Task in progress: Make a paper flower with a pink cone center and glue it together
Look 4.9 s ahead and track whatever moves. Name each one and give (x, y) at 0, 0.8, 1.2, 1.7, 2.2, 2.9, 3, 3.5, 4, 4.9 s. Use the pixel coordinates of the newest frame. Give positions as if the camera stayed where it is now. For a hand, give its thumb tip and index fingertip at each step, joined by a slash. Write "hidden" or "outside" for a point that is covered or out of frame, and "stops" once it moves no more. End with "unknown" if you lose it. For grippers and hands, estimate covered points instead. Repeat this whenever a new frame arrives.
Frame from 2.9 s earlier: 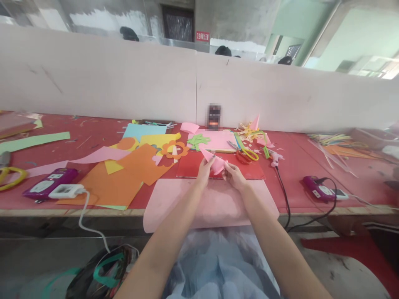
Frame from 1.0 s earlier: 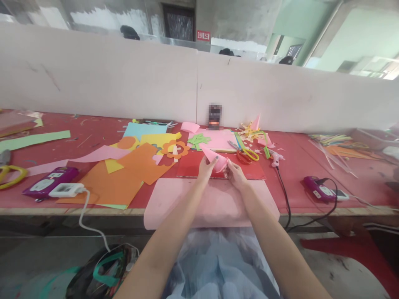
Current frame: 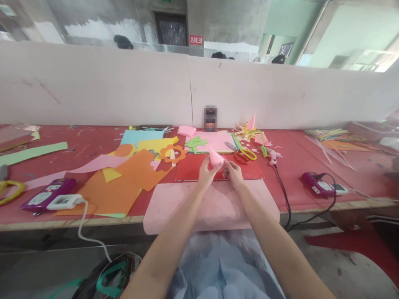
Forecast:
pink paper cone: (216, 159) (216, 161) (217, 163) (217, 162) (216, 165) (216, 166) (217, 167) (219, 167) (222, 168) (219, 172)
left hand: (219, 163)/(214, 155) (210, 158)/(211, 163) (209, 160)/(210, 160) (206, 157)/(208, 157) (210, 158)/(211, 165) (210, 160)/(210, 167) (210, 161)/(211, 167) (213, 160)/(213, 167) (214, 161)/(215, 167) (216, 162)/(214, 169)

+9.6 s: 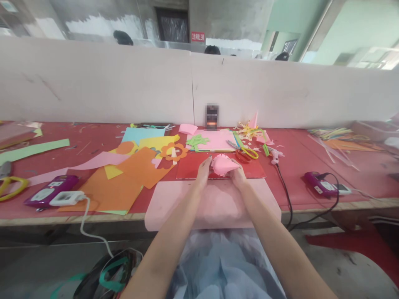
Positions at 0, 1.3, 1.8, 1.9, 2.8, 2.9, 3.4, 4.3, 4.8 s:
pink paper cone: (223, 164) (223, 164) (224, 164) (223, 164) (223, 167) (223, 167) (222, 176) (225, 166) (222, 165)
left hand: (212, 157)/(215, 163) (216, 159)/(215, 166) (215, 158)/(215, 158) (213, 157)/(216, 158) (217, 160)/(215, 167) (217, 160)/(215, 168) (221, 163)/(217, 168) (218, 159)/(217, 166) (215, 158)/(215, 166)

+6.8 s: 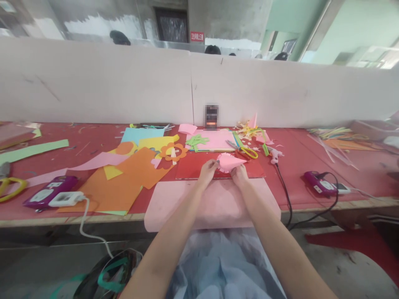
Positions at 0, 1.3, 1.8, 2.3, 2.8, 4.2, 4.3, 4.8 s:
pink paper cone: (228, 163) (226, 163) (226, 164) (226, 163) (226, 161) (217, 159) stops
left hand: (220, 161)/(219, 166) (217, 161)/(218, 167) (218, 164)/(219, 169) (218, 161)/(217, 168) (214, 159)/(216, 164) (217, 167)/(207, 154) (217, 168)/(208, 154) (213, 169)/(209, 157)
right hand: (231, 161)/(232, 160) (231, 160)/(231, 162) (231, 160)/(230, 161) (230, 160)/(231, 161) (230, 160)/(231, 162) (228, 161)/(227, 164) (230, 160)/(228, 162) (225, 164)/(224, 164)

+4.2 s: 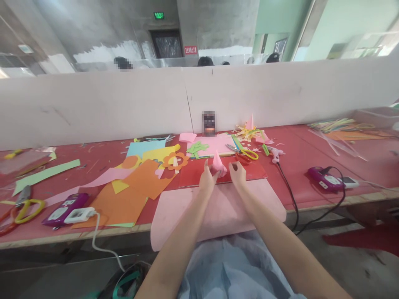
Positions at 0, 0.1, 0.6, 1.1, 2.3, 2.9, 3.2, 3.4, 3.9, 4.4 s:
orange paper flower ring: (175, 161) (175, 161) (175, 161) (175, 161) (175, 161) (175, 161) (175, 161) (176, 161) (182, 160) (197, 165)
left hand: (219, 172)/(208, 159) (219, 173)/(209, 160) (215, 174)/(210, 163) (213, 173)/(209, 163) (216, 175)/(211, 165) (198, 169)/(193, 163) (195, 169)/(188, 164) (194, 170)/(188, 164) (196, 170)/(192, 163) (205, 170)/(208, 166)
right hand: (228, 164)/(229, 168) (230, 164)/(229, 166) (227, 168)/(225, 168) (223, 170)/(221, 166) stops

